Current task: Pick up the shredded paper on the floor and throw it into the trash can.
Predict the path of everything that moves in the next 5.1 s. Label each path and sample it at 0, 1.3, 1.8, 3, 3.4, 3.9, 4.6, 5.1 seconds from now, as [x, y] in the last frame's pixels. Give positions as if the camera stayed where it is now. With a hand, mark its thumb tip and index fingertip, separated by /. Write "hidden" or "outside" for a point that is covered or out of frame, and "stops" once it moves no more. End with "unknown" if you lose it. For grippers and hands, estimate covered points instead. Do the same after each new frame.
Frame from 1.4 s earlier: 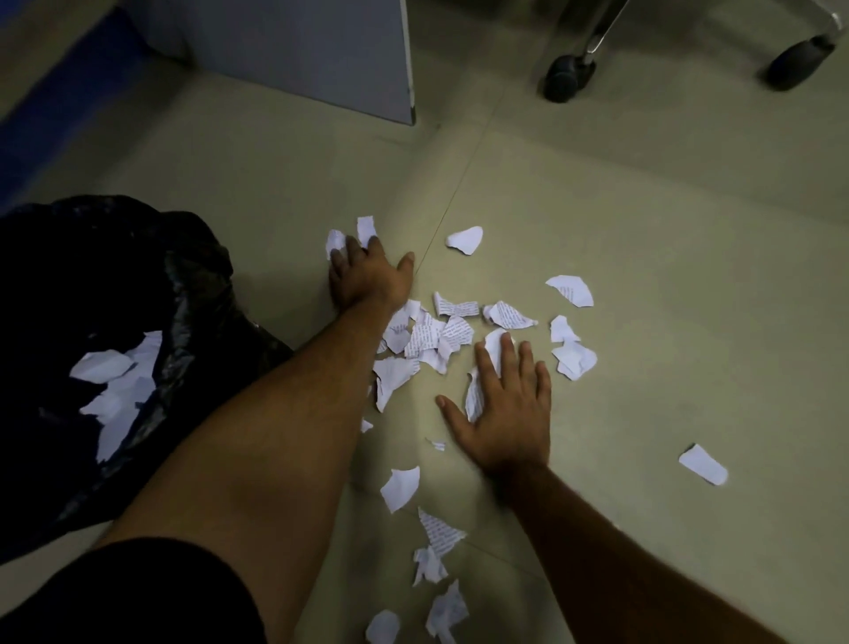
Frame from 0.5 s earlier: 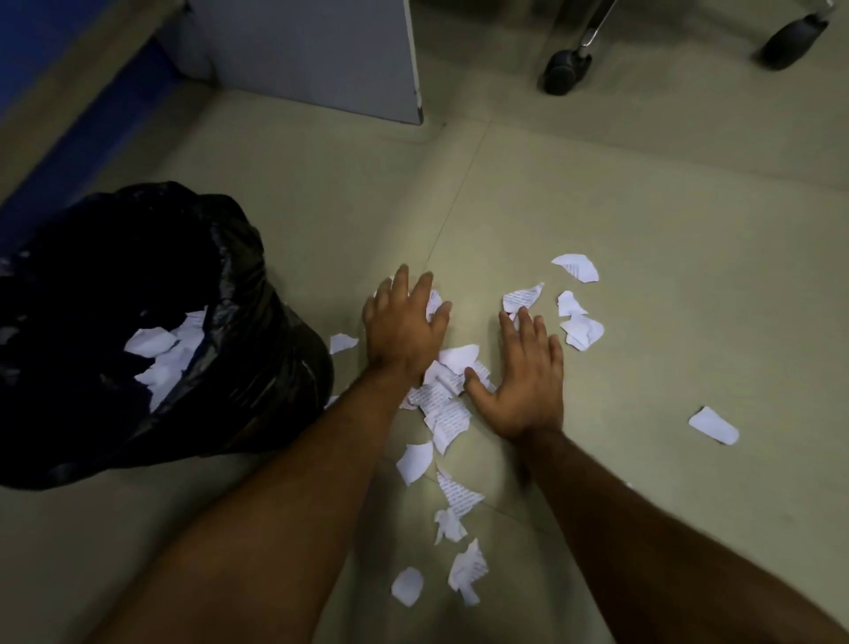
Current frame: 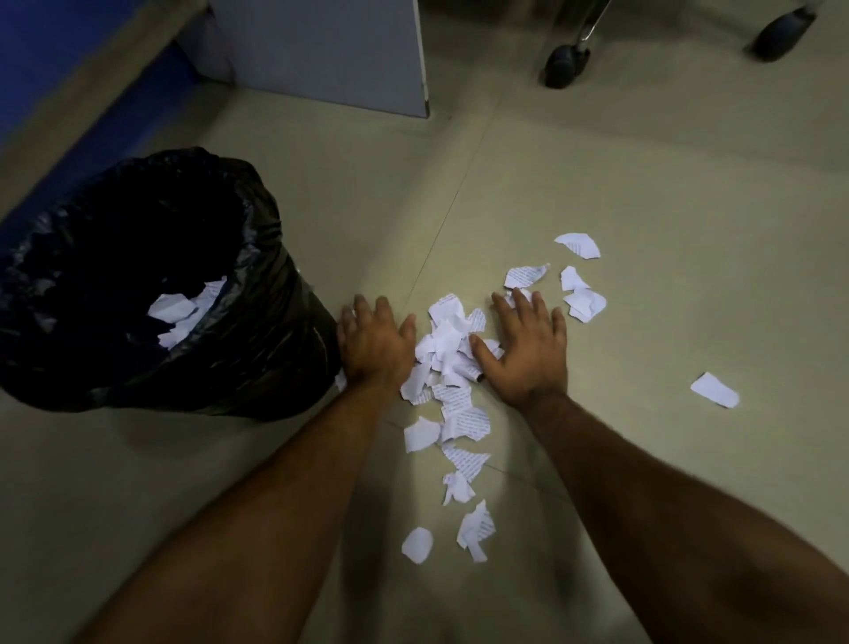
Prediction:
torn white paper scraps: [448, 365] [490, 401] [516, 409] [533, 416] [521, 407] [505, 405] [511, 405] [498, 418]
left hand: [404, 320]/[376, 304] [477, 341]/[447, 313] [554, 302]/[550, 277] [566, 384]/[550, 338] [469, 424]/[451, 395] [433, 505]/[388, 498] [462, 468]/[450, 392] [490, 479]/[482, 452]
right hand: [477, 338]/[499, 300] [558, 396]/[606, 366] [565, 394]/[607, 365] [586, 405]/[615, 363] [603, 403]/[643, 388] [519, 459]/[579, 435] [501, 490]/[552, 412] [514, 487]/[512, 471]

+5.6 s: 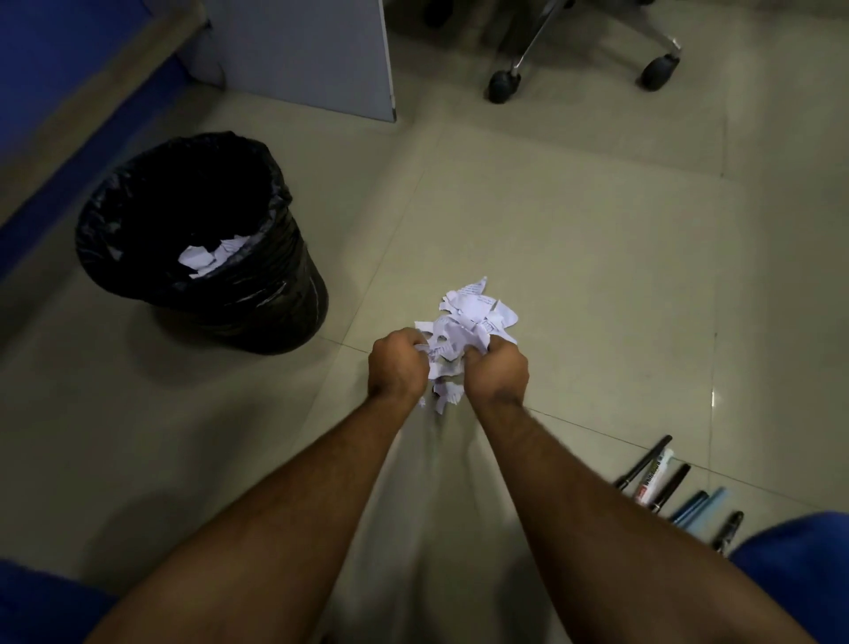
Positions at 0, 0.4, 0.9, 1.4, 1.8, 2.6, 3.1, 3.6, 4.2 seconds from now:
torn white paper scraps: [451, 339] [385, 249] [180, 170] [454, 310] [454, 310] [460, 315] [444, 338] [436, 362] [412, 293]
left hand: [413, 350]/[424, 345] [359, 247]/[364, 254] [163, 171]/[151, 172] [237, 168]/[247, 167] [411, 323]/[405, 306] [438, 346]/[436, 312] [411, 403]/[426, 348] [422, 378]/[416, 380] [392, 291]/[396, 321]
right hand: [475, 347]/[478, 351] [386, 242]/[374, 262] [174, 204]/[193, 197] [281, 165]/[279, 154] [427, 337]/[461, 318] [460, 332]/[485, 292] [429, 389]/[441, 343] [444, 372]/[439, 367] [426, 278]/[423, 311]

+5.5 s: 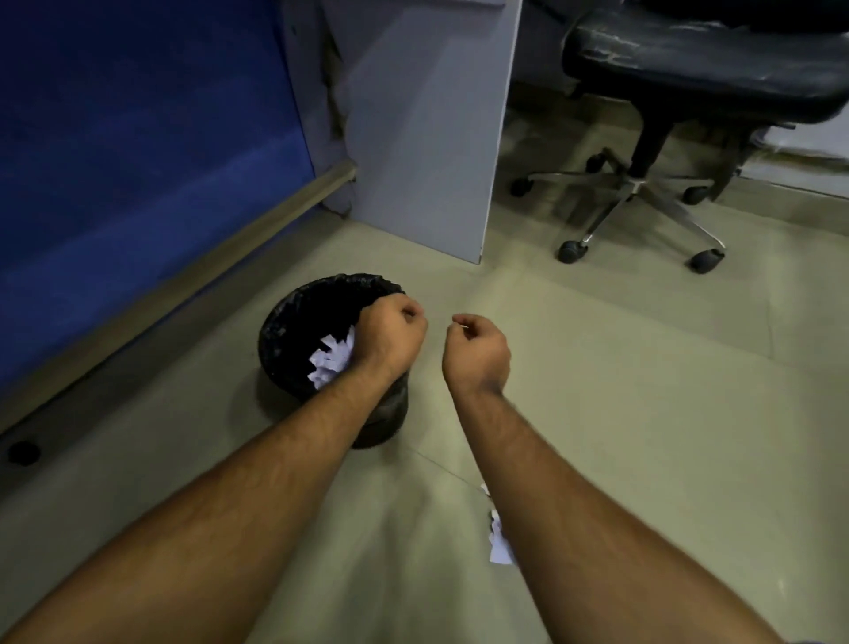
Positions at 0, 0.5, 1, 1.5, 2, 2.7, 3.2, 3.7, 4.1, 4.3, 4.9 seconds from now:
torn white paper scraps: [500, 538] [508, 494] [515, 520] [504, 527] [502, 454] [367, 342] [329, 352] stops
left hand: [416, 317]/[422, 317] [502, 488]/[497, 452] [521, 560]/[522, 505] [499, 530]/[493, 531] [488, 457]/[491, 455] [345, 331]/[346, 313] [466, 381]/[474, 370] [521, 558]/[514, 524] [489, 495]/[489, 480] [502, 500]/[490, 480] [480, 478]/[477, 479]
right hand: [459, 326]/[456, 317] [505, 498]/[520, 485] [509, 555]/[526, 515] [515, 538]/[512, 539] [507, 469]/[508, 464] [361, 341]/[370, 331] [488, 367]/[484, 355] [526, 483]/[535, 465] [522, 477]/[530, 455] [513, 464]/[529, 443] [513, 483]/[514, 492]

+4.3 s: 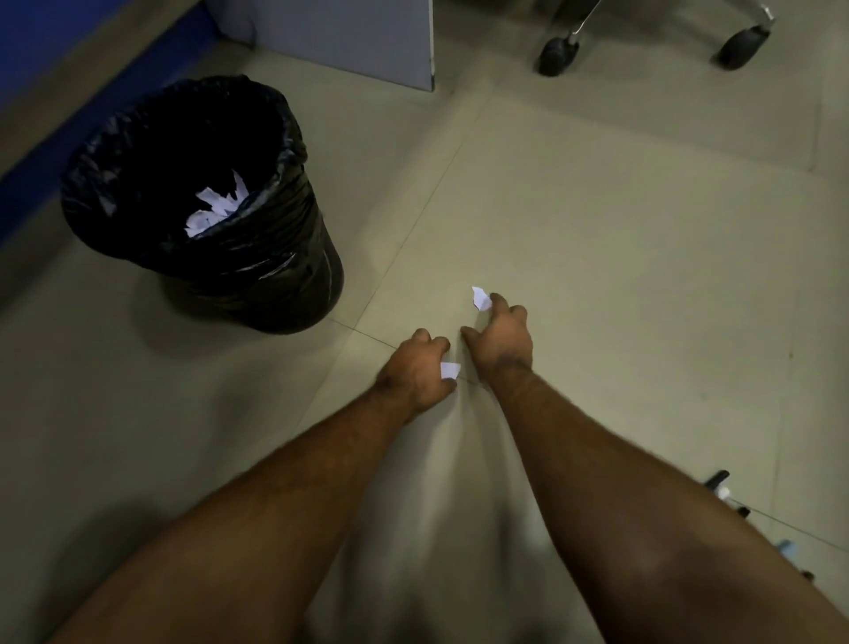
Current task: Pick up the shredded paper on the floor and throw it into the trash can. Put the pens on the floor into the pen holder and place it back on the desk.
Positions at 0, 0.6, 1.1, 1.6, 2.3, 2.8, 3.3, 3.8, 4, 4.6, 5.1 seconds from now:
black lined trash can: [206, 206] [206, 206] [206, 206] [207, 202] [126, 193] outside stops
left hand: [453, 369]/[441, 349] [425, 348]/[424, 349] [376, 221]/[379, 244] [135, 154]/[143, 169] [120, 209]/[102, 195] outside unknown
right hand: [468, 329]/[489, 303] [467, 349]/[470, 359] [382, 244]/[379, 249] [170, 151]/[185, 164] [143, 191]/[160, 172] outside unknown

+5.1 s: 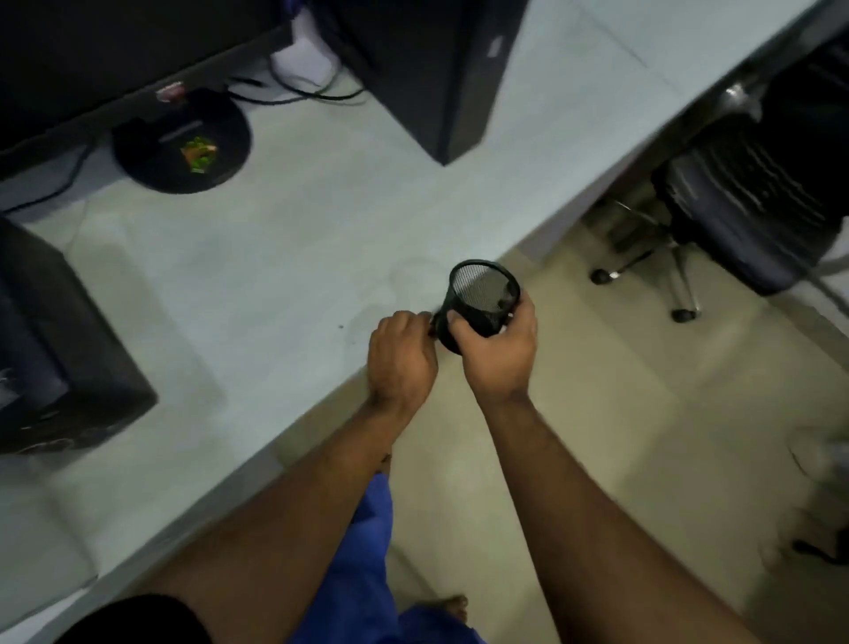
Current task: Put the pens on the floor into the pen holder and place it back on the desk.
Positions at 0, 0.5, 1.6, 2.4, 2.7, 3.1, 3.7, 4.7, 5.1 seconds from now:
black mesh pen holder: [478, 304] [654, 539] [587, 509] [602, 522] [593, 519] [587, 522] [599, 545] [589, 536] [600, 548]
white marker with green cap: hidden hidden [562, 502] [600, 518] [601, 507] [595, 511] [615, 538] [602, 524] [617, 540]
slim dark pen: hidden hidden [586, 529] [586, 529] [586, 529] [573, 509] [616, 535] [605, 554] [617, 562]
black pen: hidden hidden [573, 527] [573, 527] [573, 527] [573, 527] [573, 527] [561, 515] [597, 519]
left hand: [418, 335]/[426, 324] [608, 498]/[611, 491] [549, 502]/[547, 497] [600, 516]/[603, 511] [599, 508]/[595, 504] [552, 498]/[550, 487] [600, 496]/[601, 498] [544, 510]/[543, 503] [586, 502]/[584, 501]
right hand: [451, 313]/[496, 289] [655, 545]/[684, 538] [581, 504]/[607, 514] [588, 522]/[619, 526] [582, 519]/[612, 522] [578, 520]/[606, 526] [594, 536]/[618, 553] [580, 532]/[607, 543] [592, 540]/[618, 557]

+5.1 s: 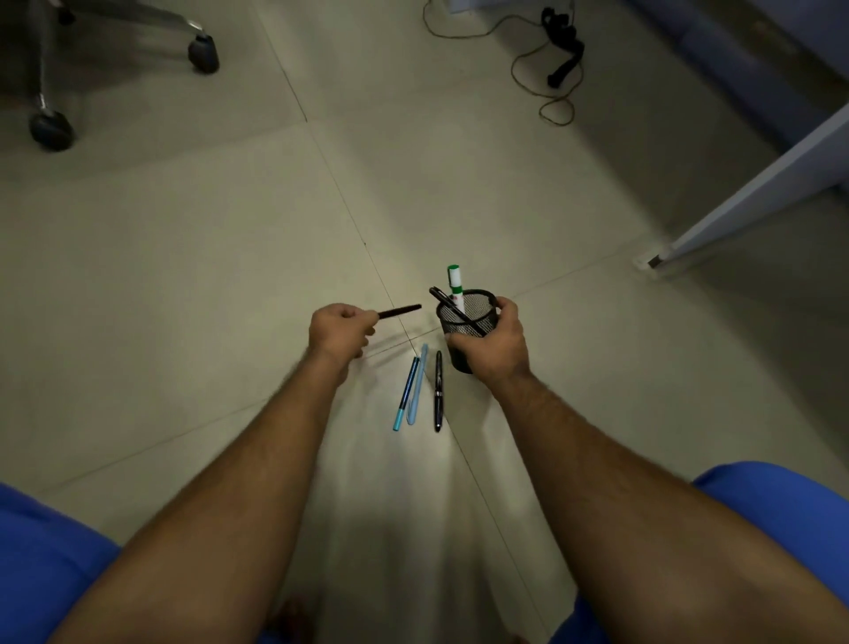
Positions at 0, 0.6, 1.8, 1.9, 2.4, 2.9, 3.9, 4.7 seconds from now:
black mesh pen holder: [470, 327] [454, 325] [462, 326] [465, 325] [479, 337] [484, 341] [472, 330] [469, 332]
white marker with green cap: [456, 289] [438, 290] [443, 293] [446, 290] [465, 303] [472, 307] [458, 295] [454, 298]
slim dark pen: [455, 309] [428, 310] hidden hidden [454, 317] [466, 323] [448, 310] hidden
black pen: [391, 313] [432, 316] hidden hidden [453, 325] [462, 329] [447, 318] hidden
dark pen with turquoise cap: [406, 393] [406, 393] [440, 315] [447, 315] [457, 332] [464, 337] [444, 323] [444, 331]
light blue pen: [418, 384] [418, 384] [418, 384] [418, 384] [418, 384] [418, 384] [418, 384] [438, 314]
thick black pen with silver trim: [438, 390] [438, 390] [438, 390] [438, 390] [438, 366] [445, 362] [453, 312] [453, 322]
left hand: [375, 318]/[371, 322] [407, 280]/[399, 296] [432, 322]/[440, 304] [440, 318]/[446, 299] [448, 396]/[436, 394] [443, 375]/[432, 368] [409, 344]/[403, 338] [419, 320]/[425, 315]
right hand: [444, 337]/[488, 300] [434, 342]/[471, 301] [436, 343]/[475, 303] [437, 342]/[477, 303] [458, 351]/[497, 313] [467, 355]/[504, 318] [452, 346]/[490, 307] [450, 349]/[489, 311]

